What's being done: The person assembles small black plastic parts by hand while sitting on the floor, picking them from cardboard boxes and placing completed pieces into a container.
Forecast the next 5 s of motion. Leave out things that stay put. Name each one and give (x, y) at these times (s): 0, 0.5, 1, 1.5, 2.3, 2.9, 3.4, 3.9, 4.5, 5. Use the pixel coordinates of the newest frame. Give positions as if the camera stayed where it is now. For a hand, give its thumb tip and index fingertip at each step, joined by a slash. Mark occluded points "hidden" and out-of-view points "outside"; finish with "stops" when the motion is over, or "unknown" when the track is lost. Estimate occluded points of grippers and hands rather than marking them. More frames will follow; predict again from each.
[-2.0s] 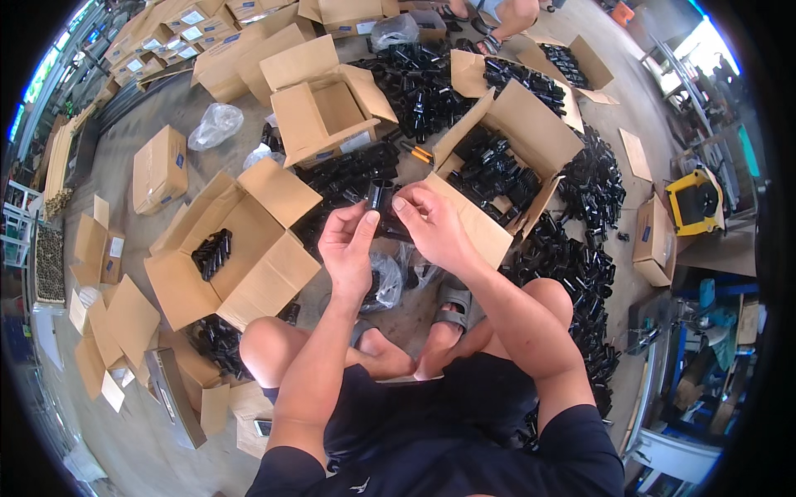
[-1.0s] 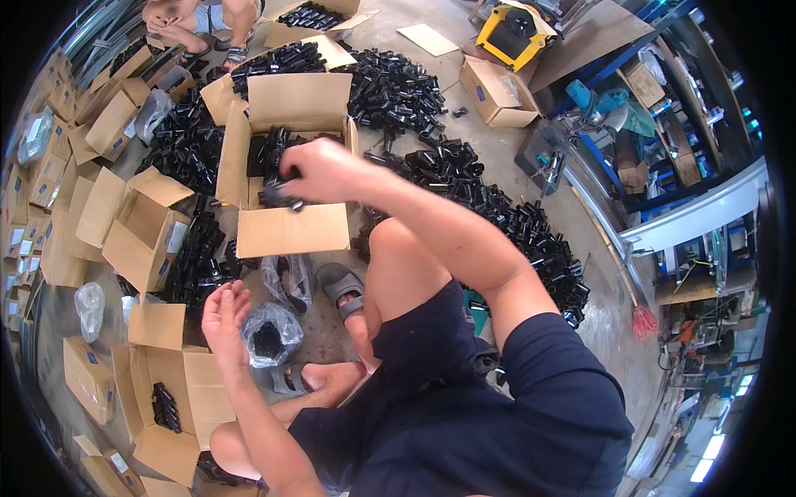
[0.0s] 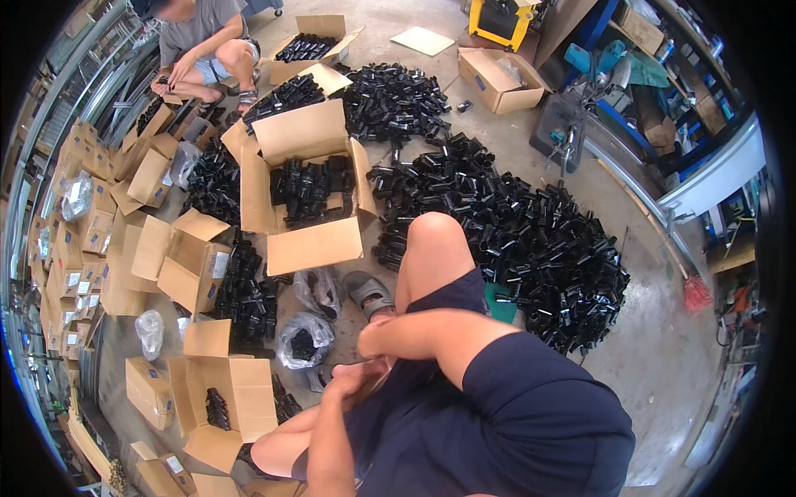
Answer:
left hand: (376, 369)/(363, 377) (356, 370)/(340, 389) (354, 367)/(347, 378) (356, 374)/(346, 383) (358, 357)/(349, 365) (360, 362)/(356, 371) (356, 363)/(348, 366) (357, 370)/(362, 372) (354, 365)/(358, 376) (345, 362)/(339, 378)
right hand: (371, 357)/(369, 351) (359, 333)/(360, 320) (372, 329)/(374, 309) (375, 333)/(375, 311) (377, 329)/(387, 318) (391, 328)/(399, 318) (392, 341)/(399, 331) (393, 346)/(401, 341) (383, 330)/(390, 331) (371, 326)/(384, 327)

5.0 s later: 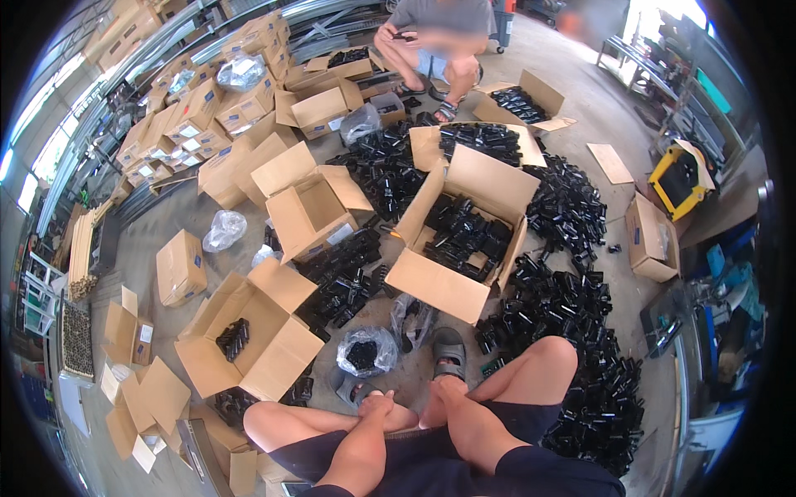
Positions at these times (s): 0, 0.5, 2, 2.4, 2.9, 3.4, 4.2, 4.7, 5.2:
left hand: (391, 392)/(373, 398) (405, 392)/(386, 395) (372, 417)/(369, 422) (414, 391)/(406, 387) (402, 397)/(386, 402) (393, 401)/(380, 411) (390, 400)/(382, 406) (391, 397)/(373, 399) (400, 396)/(384, 401)
right hand: (434, 381)/(440, 388) (438, 377)/(450, 386) (438, 375)/(455, 377) (444, 365)/(454, 365) (434, 380)/(448, 385) (435, 391)/(446, 392) (427, 391)/(441, 395) (424, 379)/(440, 383) (434, 382)/(451, 388)

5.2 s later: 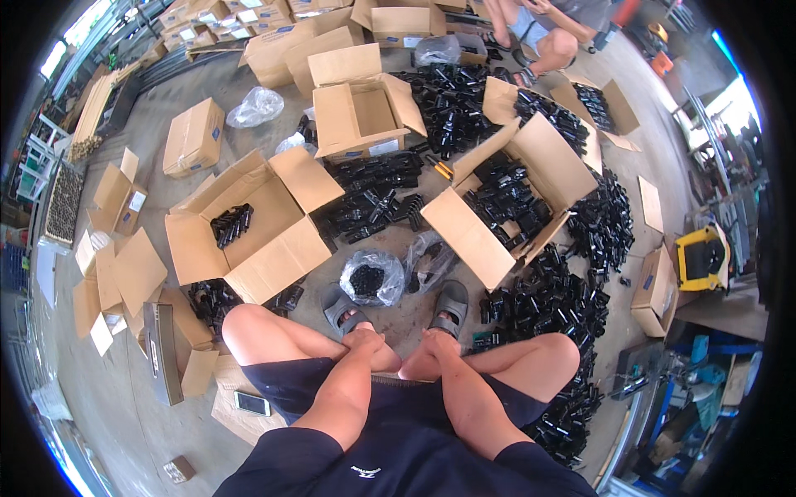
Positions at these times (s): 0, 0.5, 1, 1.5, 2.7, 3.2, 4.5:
left hand: (387, 335)/(367, 334) (381, 337)/(370, 336) (382, 291)/(378, 302) outside (282, 236)/(310, 225) (414, 309)/(409, 289) (329, 234)/(321, 227)
right hand: (423, 332)/(434, 344) (423, 333)/(436, 343) (427, 325)/(432, 329) (419, 333)/(421, 329) (403, 314)/(419, 317) (408, 242)/(418, 242) (482, 256)/(462, 255)

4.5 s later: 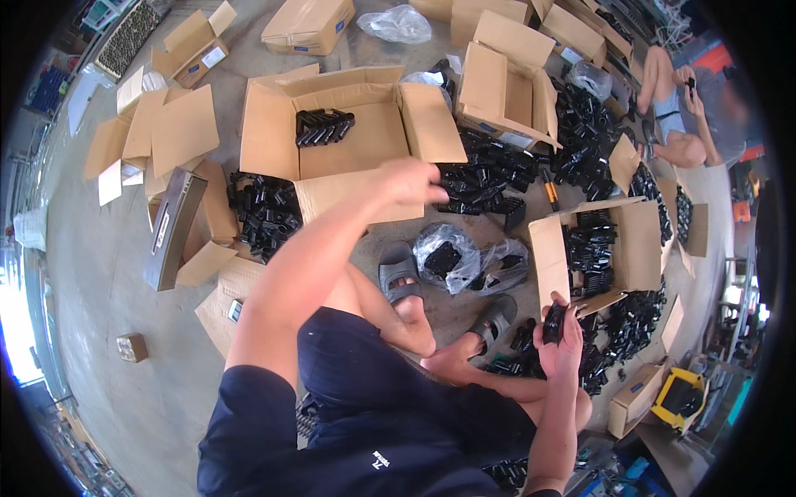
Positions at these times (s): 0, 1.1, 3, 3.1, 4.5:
black plastic joint half: (553, 324) (499, 338) (526, 317) (526, 317) (516, 236)
black plastic joint half: hidden (416, 121) (533, 307) (533, 307) (517, 229)
left hand: (443, 200)/(432, 185) (417, 108)/(415, 115) (524, 314)/(527, 299) (524, 315)/(526, 300) (513, 238)/(514, 227)
right hand: (577, 308)/(558, 295) (500, 321)/(495, 312) (534, 312)/(536, 298) (533, 313)/(534, 298) (525, 287)/(523, 281)

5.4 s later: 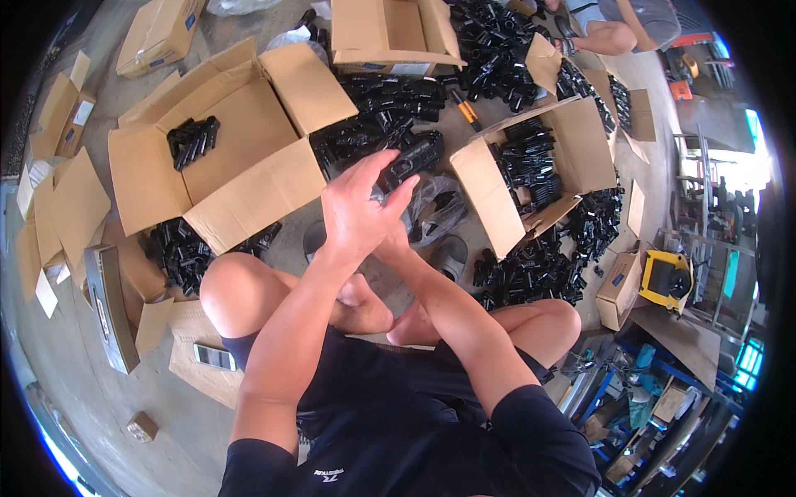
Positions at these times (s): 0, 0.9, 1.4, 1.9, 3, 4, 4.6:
black plastic joint half: (412, 160) (473, 218) (461, 216) (470, 217) (435, 198) (426, 174) (448, 200)
black plastic joint half: (412, 157) (474, 214) (462, 212) (471, 213) (435, 194) (425, 170) (447, 195)
left hand: (410, 178)/(396, 153) (464, 223)/(465, 199) (454, 222)/(459, 202) (466, 231)/(463, 207) (418, 188)/(416, 186) (409, 164)/(406, 165) (430, 186)/(426, 185)
right hand: (368, 226)/(366, 218) (488, 235)/(493, 226) (470, 232)/(469, 213) (489, 225)/(484, 193) (460, 189)/(457, 190) (443, 197)/(442, 193) (475, 199)/(472, 190)

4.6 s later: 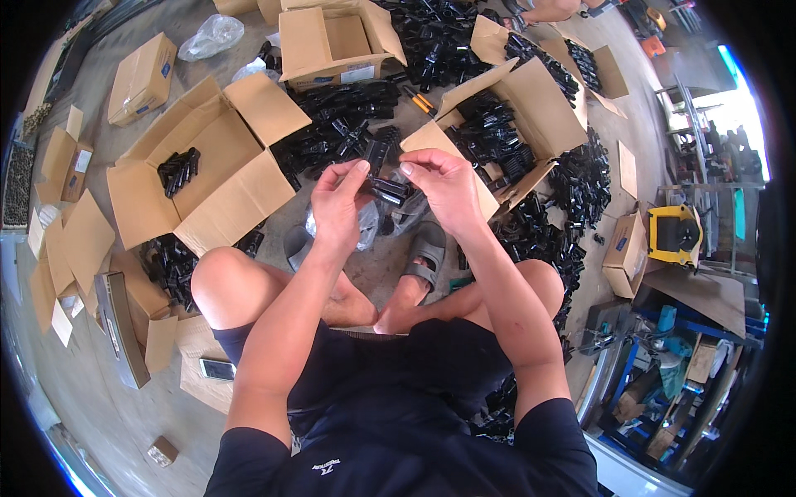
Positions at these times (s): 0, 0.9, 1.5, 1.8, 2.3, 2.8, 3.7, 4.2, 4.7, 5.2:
left hand: (361, 165)/(360, 166) (364, 162)/(361, 160) (367, 167)/(363, 164) (370, 169)/(366, 165) (372, 170)/(368, 165) stops
right hand: (404, 167)/(402, 159) (386, 167)/(388, 159) (384, 173)/(387, 171) (387, 174)/(388, 179) (389, 173)/(388, 176) (393, 175)/(394, 182) stops

